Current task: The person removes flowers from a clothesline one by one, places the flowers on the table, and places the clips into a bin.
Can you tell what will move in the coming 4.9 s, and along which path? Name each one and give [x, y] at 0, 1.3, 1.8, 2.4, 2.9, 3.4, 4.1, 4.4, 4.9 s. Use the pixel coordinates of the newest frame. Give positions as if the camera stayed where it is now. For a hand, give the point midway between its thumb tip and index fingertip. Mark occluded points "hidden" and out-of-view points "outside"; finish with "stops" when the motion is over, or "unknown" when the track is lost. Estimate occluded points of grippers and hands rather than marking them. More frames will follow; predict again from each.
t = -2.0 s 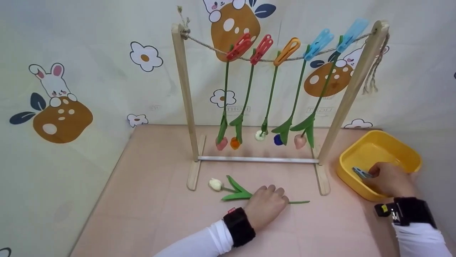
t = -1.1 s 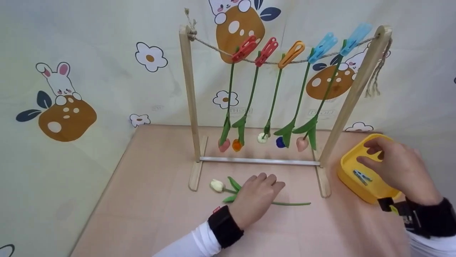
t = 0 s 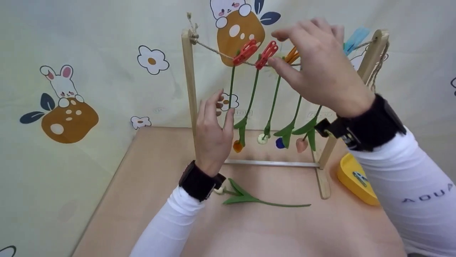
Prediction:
red clothespin: [245, 53] [258, 46] [286, 62] [353, 117] [377, 154] [379, 170] [369, 173] stops
pink tulip: [230, 104] [227, 103] [237, 115] [262, 159] [257, 199] [260, 207] [256, 203] [255, 203] [253, 206]
left hand: [226, 102] [225, 100] [230, 115] [258, 156] [281, 200] [285, 215] [280, 215] [280, 215] [281, 200]
right hand: [270, 51] [260, 42] [292, 62] [355, 119] [377, 158] [373, 176] [370, 182] [372, 175] [366, 140]

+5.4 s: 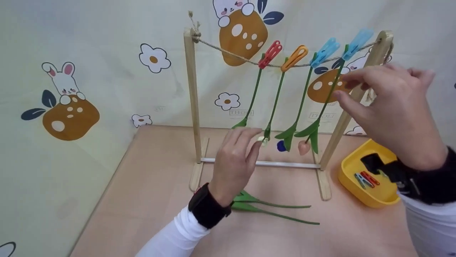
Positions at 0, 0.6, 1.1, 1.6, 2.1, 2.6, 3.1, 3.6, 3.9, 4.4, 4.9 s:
red clothespin: [270, 54] [270, 54] [269, 58] [280, 52] [316, 83] [361, 132] [365, 172] [369, 181] [368, 182] [369, 182] [372, 181]
orange tulip: [247, 116] [247, 116] [250, 102] [248, 105] [261, 138] [262, 177] [262, 188] [260, 193] [259, 194] [260, 200] [260, 200]
left hand: [259, 139] [250, 97] [250, 101] [247, 105] [262, 137] [284, 186] [283, 205] [279, 213] [277, 214] [275, 207] [271, 168]
right hand: [337, 91] [275, 45] [270, 54] [284, 47] [320, 87] [368, 136] [364, 177] [360, 188] [359, 189] [362, 179] [364, 144]

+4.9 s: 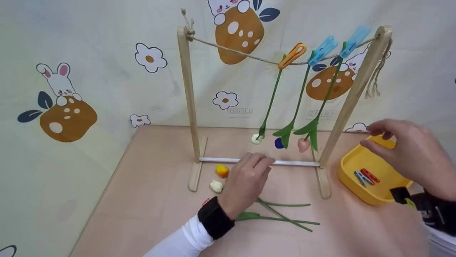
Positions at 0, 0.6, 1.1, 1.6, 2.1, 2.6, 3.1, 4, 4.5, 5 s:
orange clothespin: [292, 56] [292, 56] [292, 56] [290, 59] [300, 50] [313, 47] [330, 76] [376, 153] [387, 173] [382, 179]
white tulip: [266, 116] [266, 116] [266, 116] [270, 105] [269, 107] [269, 112] [275, 136] [247, 195] [246, 205] [244, 208]
left hand: [270, 167] [259, 118] [268, 102] [269, 105] [267, 109] [265, 115] [273, 138] [276, 201] [273, 211] [270, 215]
right hand: [362, 141] [330, 73] [295, 47] [294, 55] [304, 46] [318, 43] [337, 79] [382, 158] [390, 180] [384, 186]

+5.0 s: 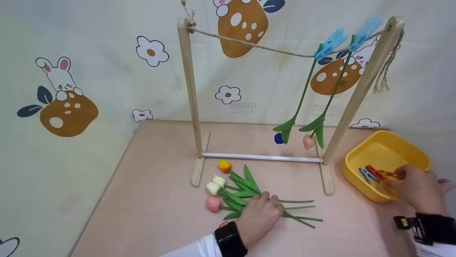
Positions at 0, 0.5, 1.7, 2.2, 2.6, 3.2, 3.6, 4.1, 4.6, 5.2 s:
orange clothespin: [388, 176] [386, 186] stops
bright blue clothespin: [331, 44] [331, 44] [331, 44] [331, 44] [331, 44] [333, 44] [332, 45] [335, 39] [346, 45] [368, 99]
white tulip: [246, 203] [244, 205] [253, 210] stops
dark blue tulip: [296, 114] [296, 114] [296, 114] [296, 114] [296, 114] [296, 114] [304, 102] [299, 104] [293, 117] [275, 152]
left hand: [272, 210] [271, 210] [276, 159] [278, 127] [287, 107] [301, 95] [300, 97] [296, 99] [291, 111] [283, 142]
right hand: [390, 183] [384, 185] [387, 132] [373, 89] [352, 50] [335, 37] [337, 37] [349, 27] [356, 44] [380, 103]

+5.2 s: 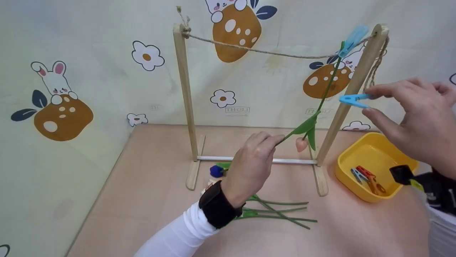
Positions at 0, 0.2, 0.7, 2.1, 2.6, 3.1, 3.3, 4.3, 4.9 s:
bright blue clothespin: [356, 101] [364, 115] [378, 149] [376, 174] stops
dark blue tulip: [267, 148] [263, 159] [251, 195] [248, 213] [257, 212] stops
pale peach tulip: [316, 116] [316, 116] [316, 116] [316, 116] [316, 116] [316, 116] [316, 116] [322, 104] [321, 101]
left hand: [277, 144] [273, 157] [268, 192] [271, 209] [272, 198] [282, 166] [286, 145] [328, 90] [326, 92]
right hand: [368, 106] [375, 120] [382, 154] [376, 181] [381, 170] [393, 134] [397, 101] [362, 30] [364, 30]

